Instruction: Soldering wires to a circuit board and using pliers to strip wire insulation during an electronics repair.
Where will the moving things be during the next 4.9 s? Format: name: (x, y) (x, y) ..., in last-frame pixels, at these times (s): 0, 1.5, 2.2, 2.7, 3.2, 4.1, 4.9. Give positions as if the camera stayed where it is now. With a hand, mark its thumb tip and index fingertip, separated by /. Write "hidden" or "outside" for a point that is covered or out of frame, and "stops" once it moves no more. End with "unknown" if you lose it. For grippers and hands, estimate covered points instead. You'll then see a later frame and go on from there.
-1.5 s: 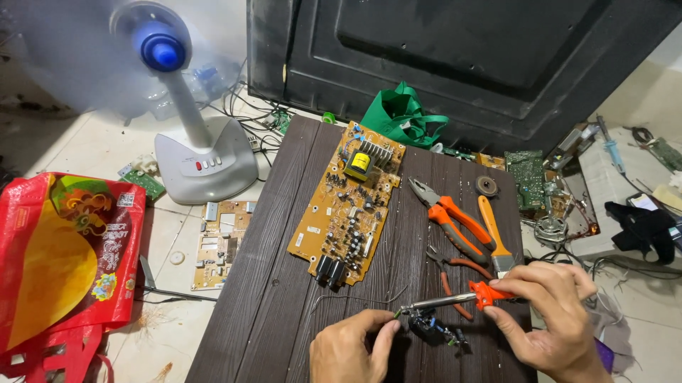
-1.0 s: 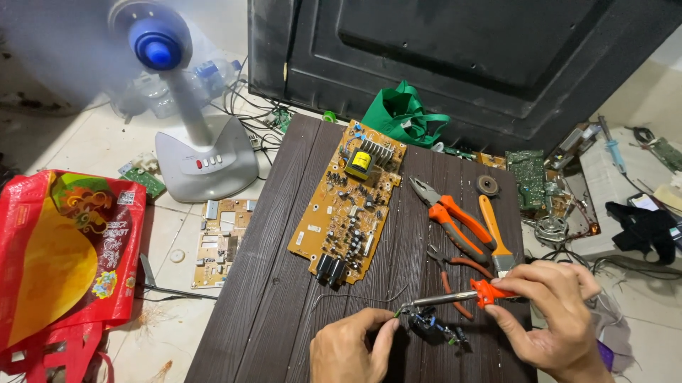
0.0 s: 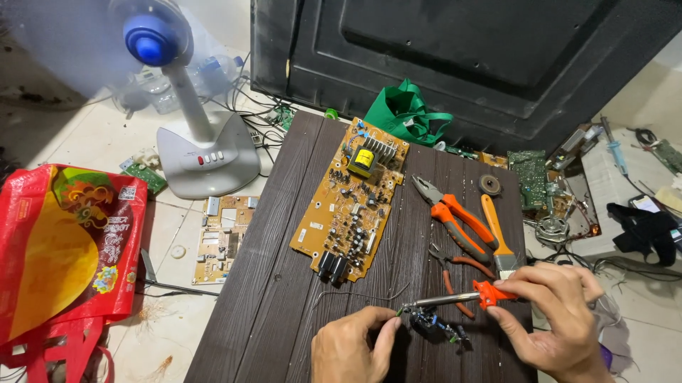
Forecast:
orange-handled soldering iron: (487, 294) (472, 286) (498, 282) (514, 324) (502, 324) (492, 294) (487, 296)
thin solder wire: (363, 297) (363, 297) (363, 297) (384, 297) (386, 289) (426, 247) (423, 248)
left hand: (397, 321)/(394, 319) (395, 323)/(393, 321) (394, 323)/(391, 320) (350, 308)/(349, 293) (374, 292)/(372, 290) (411, 245)/(406, 245) (415, 248)/(406, 244)
right hand: (489, 305)/(503, 288) (480, 286)/(483, 281) (509, 290)/(512, 277) (521, 345)/(524, 324) (512, 346)/(518, 330) (505, 310)/(503, 296) (500, 312)/(500, 297)

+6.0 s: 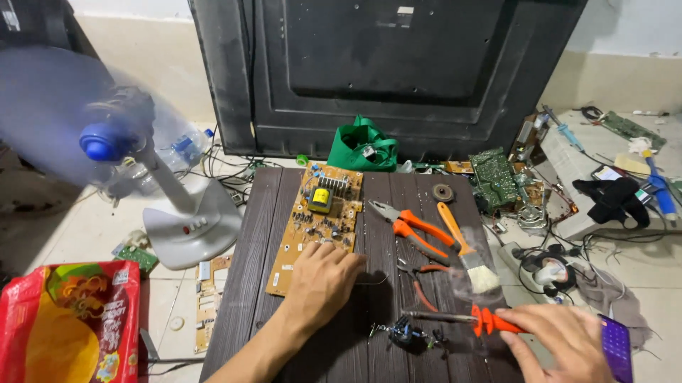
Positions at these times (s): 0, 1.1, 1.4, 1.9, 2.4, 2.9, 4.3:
orange-handled soldering iron: (483, 320) (447, 309) (448, 307) (450, 305) (475, 296) (520, 296) (456, 251)
small black electronic component assembly: (409, 336) (409, 336) (409, 336) (409, 336) (409, 336) hidden (399, 278)
left hand: (364, 264)/(363, 259) (360, 260)/(340, 266) (360, 261)/(341, 265) (360, 262)/(341, 261) (365, 262)/(342, 267) (410, 364)/(412, 302) (377, 258)/(372, 253)
right hand: (503, 332)/(502, 315) (474, 309)/(466, 301) (476, 309)/(466, 302) (479, 304)/(467, 297) (498, 302)/(494, 288) (537, 309)/(542, 293) (471, 260)/(470, 248)

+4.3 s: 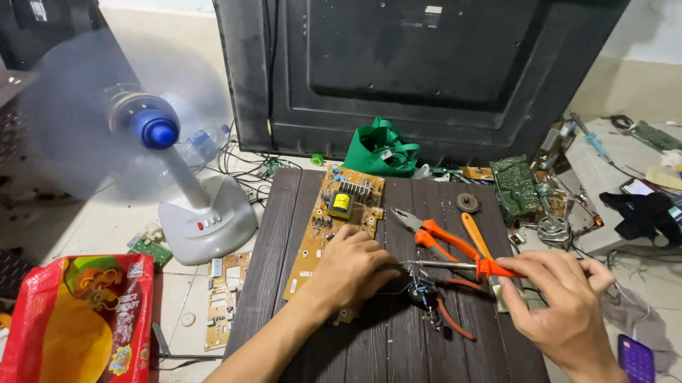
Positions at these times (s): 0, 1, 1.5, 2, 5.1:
orange-handled soldering iron: (486, 268) (478, 263) (480, 263) (481, 264) (483, 311)
long tan and green circuit board: (335, 229) (335, 229) (335, 229) (335, 229) (322, 244)
left hand: (400, 271)/(393, 264) (399, 267)/(396, 259) (399, 265)/(394, 259) (399, 266)/(394, 260) (315, 162)/(315, 164)
right hand: (502, 279)/(501, 266) (496, 271)/(496, 263) (498, 270)/(499, 261) (499, 272)/(500, 263) (496, 321)/(495, 310)

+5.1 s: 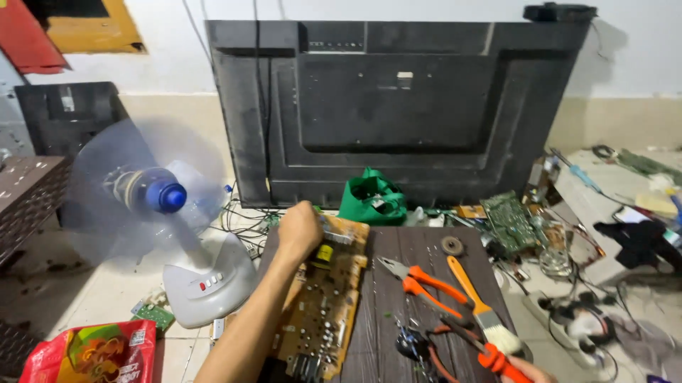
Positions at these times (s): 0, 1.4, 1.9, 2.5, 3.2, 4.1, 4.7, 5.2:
orange-handled soldering iron: (493, 360) (502, 358) (512, 360) outside outside outside outside outside
long tan and green circuit board: (322, 298) (312, 369) (313, 361) (317, 356) (329, 339) (317, 362) (309, 374) (310, 376)
left hand: (310, 219)/(310, 220) outside outside outside outside outside outside outside
right hand: (508, 370)/(506, 357) (512, 370)/(523, 359) (520, 372)/(530, 354) outside outside outside outside outside

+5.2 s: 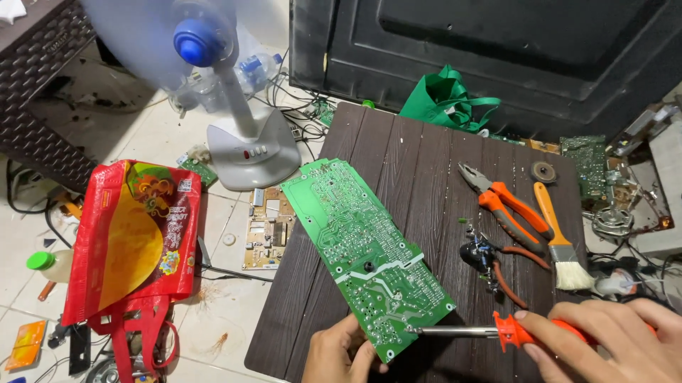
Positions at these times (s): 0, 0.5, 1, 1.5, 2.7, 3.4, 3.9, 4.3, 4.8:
orange-handled soldering iron: (508, 332) (502, 326) (544, 302) (514, 281) (472, 324) (498, 338) (475, 337) (465, 336) (456, 341)
long tan and green circuit board: (364, 255) (367, 254) (384, 229) (409, 215) (356, 267) (367, 260) (357, 263) stops
left hand: (377, 337)/(391, 323) (373, 338)/(391, 333) (421, 313)/(410, 314) (445, 299)/(434, 306) (373, 354)/(389, 349) (384, 346)/(383, 351) (381, 345)/(389, 347) (373, 346)/(386, 351) (373, 348)/(386, 345)
right hand: (532, 333)/(524, 312) (522, 333)/(515, 304) (570, 310)/(565, 284) (487, 310)/(476, 297) (477, 352)/(477, 328) (506, 353)/(516, 312) (486, 358)/(486, 316) (480, 360)/(477, 316) (472, 370)/(471, 322)

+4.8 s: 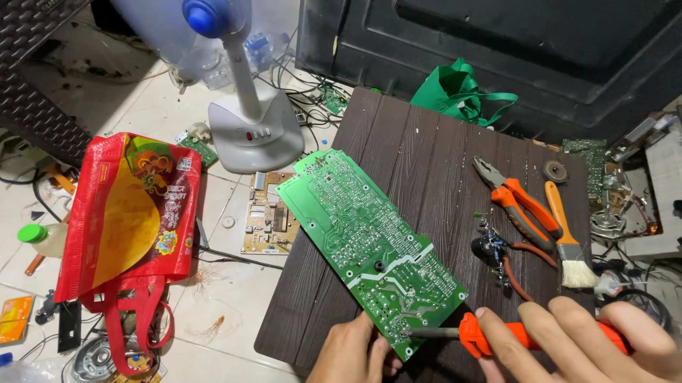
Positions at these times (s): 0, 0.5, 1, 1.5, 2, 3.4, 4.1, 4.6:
orange-handled soldering iron: (474, 334) (456, 331) (462, 335) (470, 330) (480, 329) (472, 329) (449, 328) (451, 338)
left hand: (381, 337)/(394, 335) (382, 335)/(392, 332) (391, 336)/(399, 343) (397, 335)/(406, 333) (409, 338)/(410, 335) (406, 334)/(410, 334) (392, 333)/(397, 332) (394, 331)/(398, 321)
right hand: (490, 362)/(490, 316) (473, 361)/(486, 312) (481, 369)/(493, 318) (492, 369)/(497, 312) (502, 354)/(504, 303) (487, 349)/(501, 310) (437, 324)/(508, 337) (452, 337)/(499, 332)

